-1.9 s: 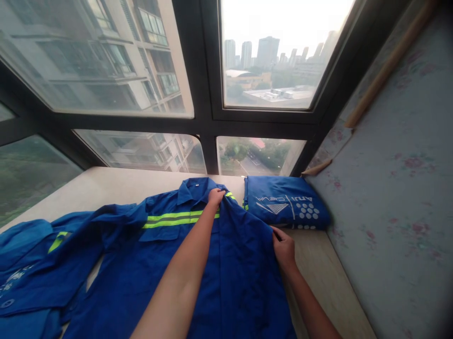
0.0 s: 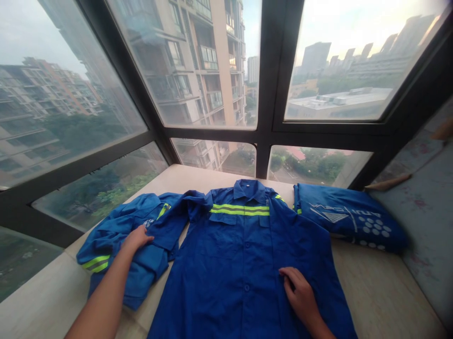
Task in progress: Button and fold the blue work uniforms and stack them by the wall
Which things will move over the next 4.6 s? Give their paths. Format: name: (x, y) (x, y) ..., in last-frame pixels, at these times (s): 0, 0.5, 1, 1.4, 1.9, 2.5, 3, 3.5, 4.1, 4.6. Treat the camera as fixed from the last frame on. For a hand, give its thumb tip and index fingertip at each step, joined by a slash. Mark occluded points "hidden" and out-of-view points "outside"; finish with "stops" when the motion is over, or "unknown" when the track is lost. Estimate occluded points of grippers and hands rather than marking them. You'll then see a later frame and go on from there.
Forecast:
dark blue work shirt with neon stripes: (244, 262) (244, 262) (246, 263) (249, 264) (245, 269) (249, 270) (249, 268) (244, 271) (245, 281) (246, 273)
left hand: (152, 236)/(147, 232) (133, 204)/(130, 204) unknown
right hand: (286, 277)/(278, 273) (286, 277)/(278, 274) (286, 277)/(278, 272) (286, 277)/(277, 272) (286, 278)/(278, 273) (256, 290)/(253, 283) (236, 325)/(236, 309) outside outside outside

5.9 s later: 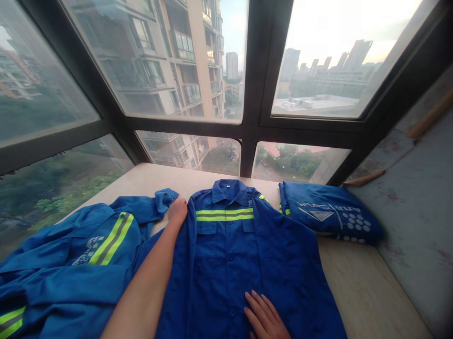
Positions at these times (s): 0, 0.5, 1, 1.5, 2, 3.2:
dark blue work shirt with neon stripes: (230, 268) (232, 272) (232, 271) (230, 272) (230, 273) (235, 291)
left hand: (189, 201)/(188, 204) (190, 242)/(188, 228) (184, 228)/(180, 216) (171, 254)/(169, 238) (168, 257)/(163, 242) outside
right hand: (254, 324)/(245, 310) (259, 327)/(245, 312) (258, 325)/(245, 310) (205, 249)/(205, 238) (200, 221)/(201, 213) outside

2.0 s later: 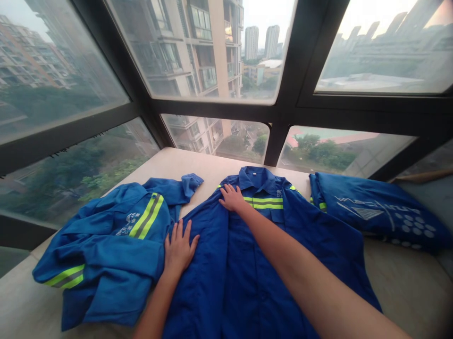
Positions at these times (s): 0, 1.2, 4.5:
dark blue work shirt with neon stripes: (258, 259) (266, 278) (246, 268)
left hand: (195, 236)/(189, 222) outside outside/(279, 308)
right hand: (226, 205)/(227, 198) outside (276, 207)/(273, 197)

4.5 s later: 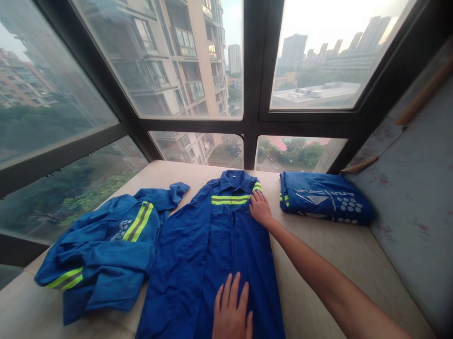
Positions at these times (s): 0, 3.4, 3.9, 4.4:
dark blue work shirt with neon stripes: (223, 254) (262, 261) (259, 256) (260, 258)
right hand: (251, 205)/(250, 197) (244, 210)/(244, 207) (240, 210)/(238, 208) (242, 223)/(240, 212)

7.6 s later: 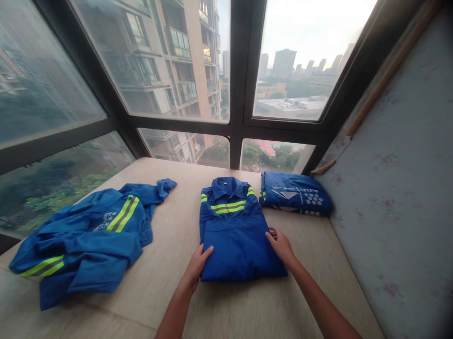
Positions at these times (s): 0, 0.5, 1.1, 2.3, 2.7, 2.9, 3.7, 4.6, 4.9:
dark blue work shirt with neon stripes: (236, 233) (233, 234) (236, 236) (235, 265) (238, 263) (238, 263) (237, 265) (229, 231) (234, 223)
left hand: (213, 247)/(213, 243) (211, 252)/(210, 246) (206, 285)/(199, 271) unknown
right hand: (269, 232)/(268, 228) (266, 232)/(263, 225) (214, 237)/(209, 232) (254, 261)/(252, 245) (250, 225)/(250, 213) (250, 227)/(250, 214) (277, 266)/(264, 268) (266, 220)/(262, 223) (264, 220)/(262, 224)

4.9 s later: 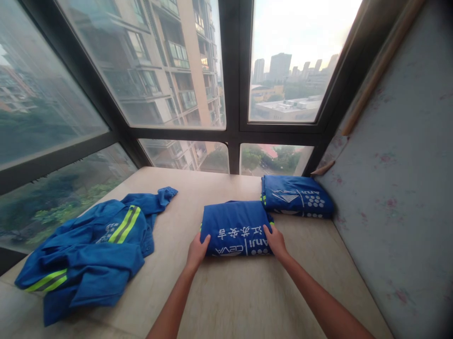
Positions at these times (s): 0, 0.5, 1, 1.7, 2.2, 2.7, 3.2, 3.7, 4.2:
dark blue work shirt with neon stripes: (236, 229) (238, 233) (237, 247) (235, 250) (252, 237) (291, 190) (298, 193) stops
left hand: (209, 234)/(208, 232) (212, 240)/(210, 234) (208, 242)/(208, 239) (206, 252)/(200, 251) (221, 241)/(214, 230) unknown
right hand: (265, 225)/(264, 229) (272, 231)/(269, 229) (266, 228)/(263, 230) (271, 238)/(272, 236) (297, 233)/(293, 222) (325, 184)/(327, 182) (293, 239)/(290, 227) (282, 255)/(279, 245) (282, 254)/(279, 243)

